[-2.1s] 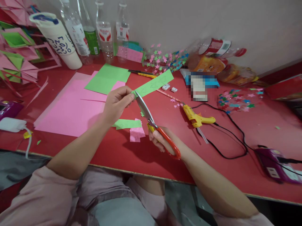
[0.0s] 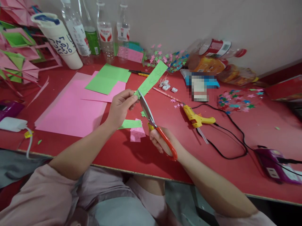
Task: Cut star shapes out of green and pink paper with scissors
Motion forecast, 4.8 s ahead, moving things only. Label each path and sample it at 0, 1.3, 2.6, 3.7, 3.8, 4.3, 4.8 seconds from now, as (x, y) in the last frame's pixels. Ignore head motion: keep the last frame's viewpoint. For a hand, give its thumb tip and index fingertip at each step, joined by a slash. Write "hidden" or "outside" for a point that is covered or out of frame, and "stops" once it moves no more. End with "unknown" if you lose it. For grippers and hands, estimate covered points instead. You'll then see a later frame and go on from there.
green paper strip with drawn stars: (151, 80) (137, 94) (140, 104) (141, 106) (140, 106) (153, 102) (155, 102)
left hand: (136, 96)/(135, 103) (132, 92)/(132, 95) (131, 93)/(131, 97) (133, 95)/(132, 99) (133, 95)/(132, 99) (133, 95)/(133, 97) (136, 97)/(136, 97)

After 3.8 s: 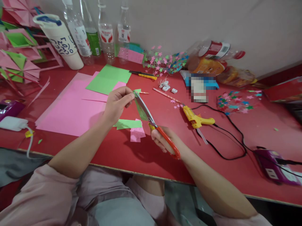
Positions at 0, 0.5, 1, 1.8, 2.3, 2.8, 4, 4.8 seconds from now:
red-handled scissors: (155, 124) (155, 124) (155, 125) (154, 124) (155, 124) (180, 107) hidden (160, 118)
green paper strip with drawn stars: (141, 107) (153, 103) (155, 102) (155, 101) (154, 101) (156, 112) (153, 113) (128, 92)
left hand: (133, 95)/(132, 99) (133, 96)/(133, 98) (136, 97)/(136, 98) (136, 97)/(136, 98) (136, 96)/(135, 97) (144, 106)/(142, 107) (151, 114)/(148, 115) (137, 97)/(139, 102)
right hand: (149, 128)/(155, 138) (152, 127)/(154, 137) (153, 128)/(153, 138) (148, 128)/(154, 138) (149, 128)/(155, 137) (164, 115)/(167, 121) unknown

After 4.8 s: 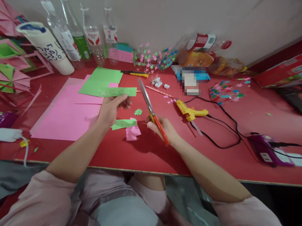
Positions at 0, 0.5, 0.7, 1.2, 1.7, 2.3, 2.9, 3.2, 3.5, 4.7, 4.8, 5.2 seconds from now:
red-handled scissors: (152, 114) (148, 117) (147, 117) (148, 119) (148, 119) (148, 119) (147, 118) (149, 119) (152, 116) (150, 118) stops
green paper strip with drawn stars: (118, 92) (116, 90) (118, 91) (119, 93) (120, 92) (119, 92) (118, 92) (121, 97) (123, 89) (128, 97) stops
left hand: (127, 95)/(130, 100) (123, 92)/(126, 98) (125, 94)/(128, 100) (127, 96)/(130, 102) (127, 95)/(130, 101) (127, 95)/(129, 102) (123, 91)/(124, 101) (127, 97)/(132, 103) (114, 89)/(108, 76) (132, 96)/(131, 102) stops
right hand: (145, 122)/(150, 125) (142, 127)/(150, 129) (142, 128)/(150, 131) (144, 124)/(149, 131) (144, 123)/(150, 132) (144, 123)/(151, 132) (144, 125)/(150, 132) (147, 123)/(148, 132) (149, 120)/(152, 129) (146, 121)/(150, 130) stops

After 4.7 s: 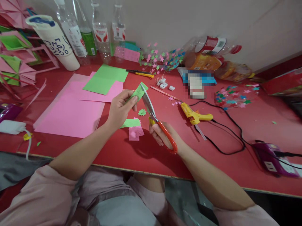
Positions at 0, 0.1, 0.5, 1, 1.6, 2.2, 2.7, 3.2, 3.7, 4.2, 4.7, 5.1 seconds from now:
green paper strip with drawn stars: (134, 97) (135, 97) (134, 97) (135, 95) (129, 89) (119, 83) (119, 79) (119, 79) (120, 79) (123, 78) (126, 75) (127, 76)
left hand: (138, 96)/(137, 102) (138, 96)/(137, 102) (137, 95)/(136, 101) (132, 92)/(134, 87) (132, 89)/(135, 97) (131, 90)/(131, 92) (131, 89)/(132, 93) (130, 90)/(134, 95) (131, 90)/(134, 94) (131, 89)/(130, 95) (128, 89)/(126, 96) (131, 91)/(129, 99)
right hand: (152, 122)/(154, 131) (150, 122)/(155, 131) (150, 123)/(156, 131) (153, 120)/(157, 130) (150, 123)/(153, 131) (146, 126)/(154, 134) (147, 128)/(152, 135) (148, 128)/(152, 135) (148, 125)/(152, 135) stops

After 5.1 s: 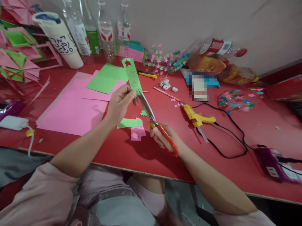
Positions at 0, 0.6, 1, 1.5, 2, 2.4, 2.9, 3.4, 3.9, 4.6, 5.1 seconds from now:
green paper strip with drawn stars: (133, 76) (132, 76) (132, 74) (130, 88) (130, 89) (131, 90) (130, 89) (132, 77) (146, 74) (148, 82) (148, 83)
left hand: (135, 91)/(133, 99) (135, 91)/(132, 98) (134, 89)/(131, 96) (138, 93)/(137, 99) (138, 94)/(137, 104) (139, 95)/(139, 105) (138, 95)/(138, 104) (132, 90)/(129, 97) (135, 90)/(134, 95) (134, 92)/(134, 98) (134, 91)/(133, 98)

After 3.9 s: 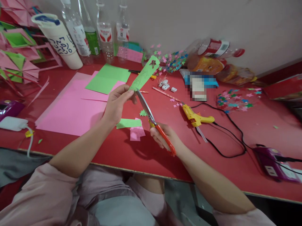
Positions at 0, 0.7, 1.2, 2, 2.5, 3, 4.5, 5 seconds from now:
green paper strip with drawn stars: (145, 74) (146, 83) (146, 83) (147, 84) (148, 84) (148, 81) (138, 77) (146, 77)
left hand: (134, 91)/(133, 96) (133, 92)/(132, 99) (133, 92)/(132, 98) (133, 93)/(132, 100) (133, 94)/(133, 100) (132, 93)/(132, 97) (137, 96)/(134, 101) (132, 92)/(131, 97)

